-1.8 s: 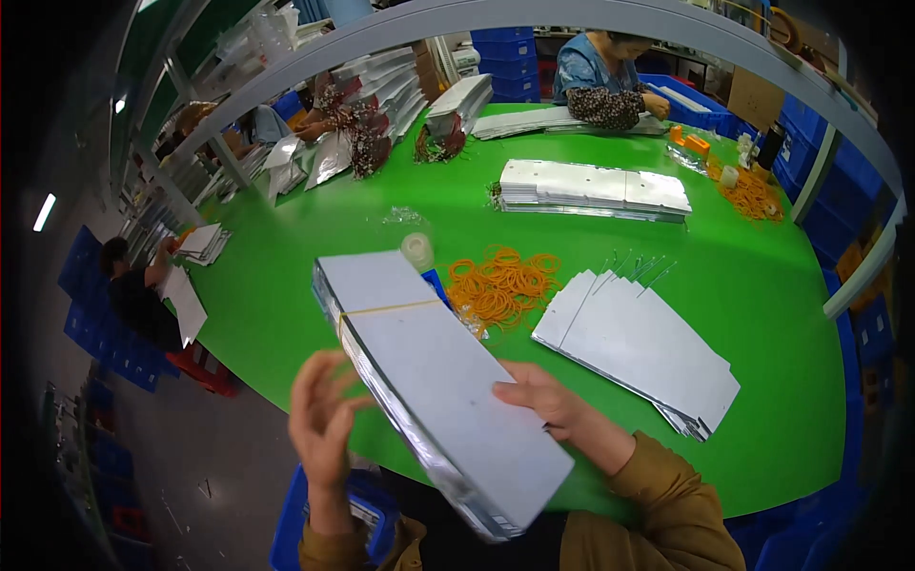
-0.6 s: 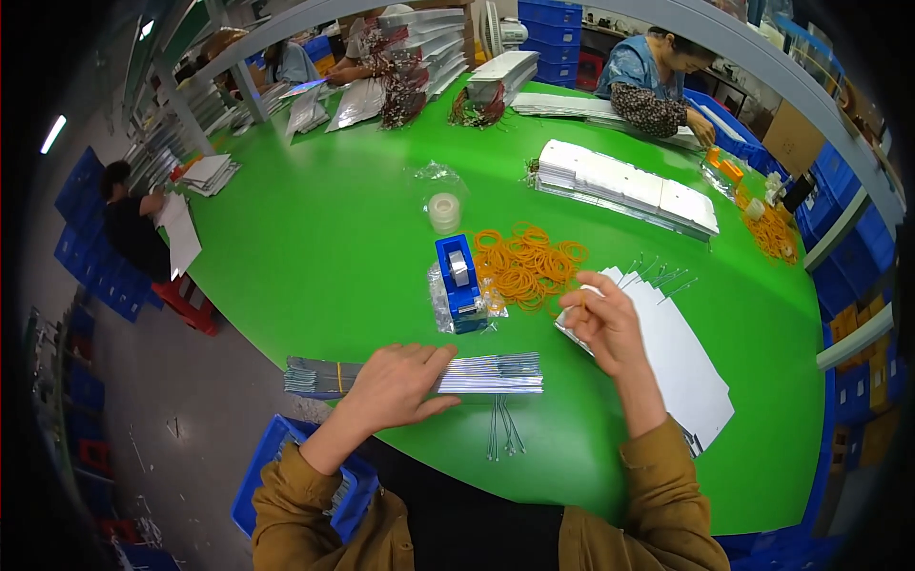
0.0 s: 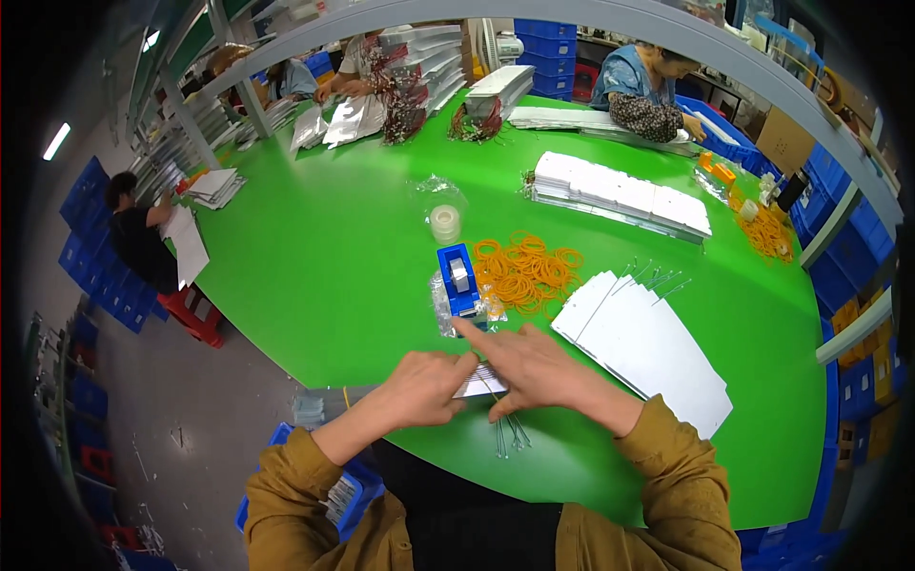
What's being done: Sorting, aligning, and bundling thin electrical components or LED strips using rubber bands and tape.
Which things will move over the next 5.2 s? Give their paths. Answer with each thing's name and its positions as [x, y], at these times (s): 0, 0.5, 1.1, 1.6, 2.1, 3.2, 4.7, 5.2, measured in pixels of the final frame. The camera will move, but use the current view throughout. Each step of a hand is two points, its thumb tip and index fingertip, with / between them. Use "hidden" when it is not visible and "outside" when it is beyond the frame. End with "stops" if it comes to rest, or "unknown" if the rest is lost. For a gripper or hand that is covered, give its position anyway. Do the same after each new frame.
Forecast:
banded bundle of white panels: [407, 395] [393, 432] [257, 503] [278, 513] [305, 512] hidden hidden hidden
thick stack of white wired panels: [646, 351] [646, 351] [646, 351] [646, 351] [646, 351] [646, 351] [554, 427] [521, 435]
thin stack of white wired panels: [646, 351] [646, 351] [646, 351] [646, 351] [646, 351] [646, 351] [550, 435] [521, 436]
orange rubber band: [483, 380] [396, 398] [240, 488] [266, 504] [289, 498] hidden hidden hidden
left hand: [457, 402]/[468, 362] [372, 418]/[369, 384] [257, 506]/[251, 511] [277, 518]/[273, 520] [302, 502]/[297, 514] [281, 397]/[264, 395] [467, 476]/[488, 420] [410, 465]/[426, 437]
right hand: [500, 419]/[463, 320] [453, 421]/[450, 357] [342, 437]/[332, 402] [346, 444]/[330, 406] [362, 436]/[344, 401] [591, 297]/[627, 260] [572, 451]/[561, 422] [534, 483]/[531, 456]

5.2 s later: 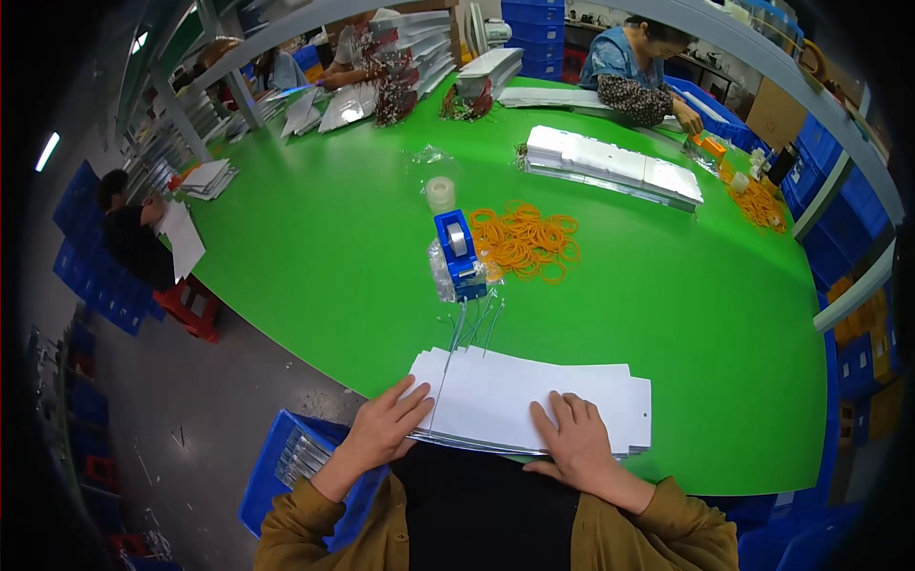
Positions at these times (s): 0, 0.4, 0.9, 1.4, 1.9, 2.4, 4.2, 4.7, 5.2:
thick stack of white wired panels: [526, 400] [513, 377] [563, 383] [541, 391] [540, 408] [540, 408] [536, 419] [535, 419] [539, 412]
thin stack of white wired panels: [526, 403] [513, 383] [562, 393] [539, 399] [537, 419] stops
left hand: [416, 430]/[432, 397] [463, 395]/[455, 360] [486, 386]/[480, 366] [439, 345]/[456, 345] [430, 333]/[449, 338] [430, 334]/[448, 340] unknown
right hand: [545, 440]/[540, 409] [610, 407]/[601, 383] [659, 381]/[669, 362] [634, 411]/[640, 399] [599, 435]/[588, 387] [594, 433]/[583, 387] [597, 414]/[587, 407] [589, 441]/[588, 408] [592, 436]/[588, 408]

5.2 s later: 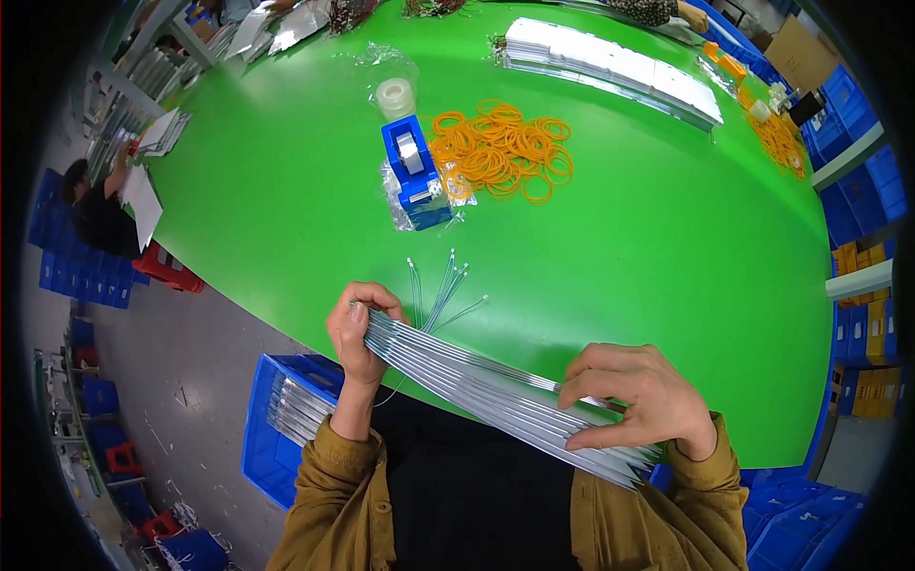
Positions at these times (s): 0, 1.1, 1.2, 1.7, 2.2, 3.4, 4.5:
thick stack of white wired panels: [503, 405] [475, 404] [481, 401] [707, 256] [694, 236] [704, 270] [704, 270]
thin stack of white wired panels: [497, 418] [470, 441] [468, 442] [459, 410] [464, 371] [735, 196] [702, 202]
left hand: [359, 307]/[391, 299] [362, 380]/[358, 349] [361, 388]/[355, 348] [337, 376]/[330, 317] [327, 350]/[318, 293] [307, 314]/[279, 247] [678, 219]/[655, 182]
right hand: [573, 441]/[570, 406] [520, 442]/[491, 435] [520, 436]/[495, 428] [759, 232]/[753, 226] [726, 236]/[729, 229] [783, 197]/[783, 184] [778, 232]/[792, 200]

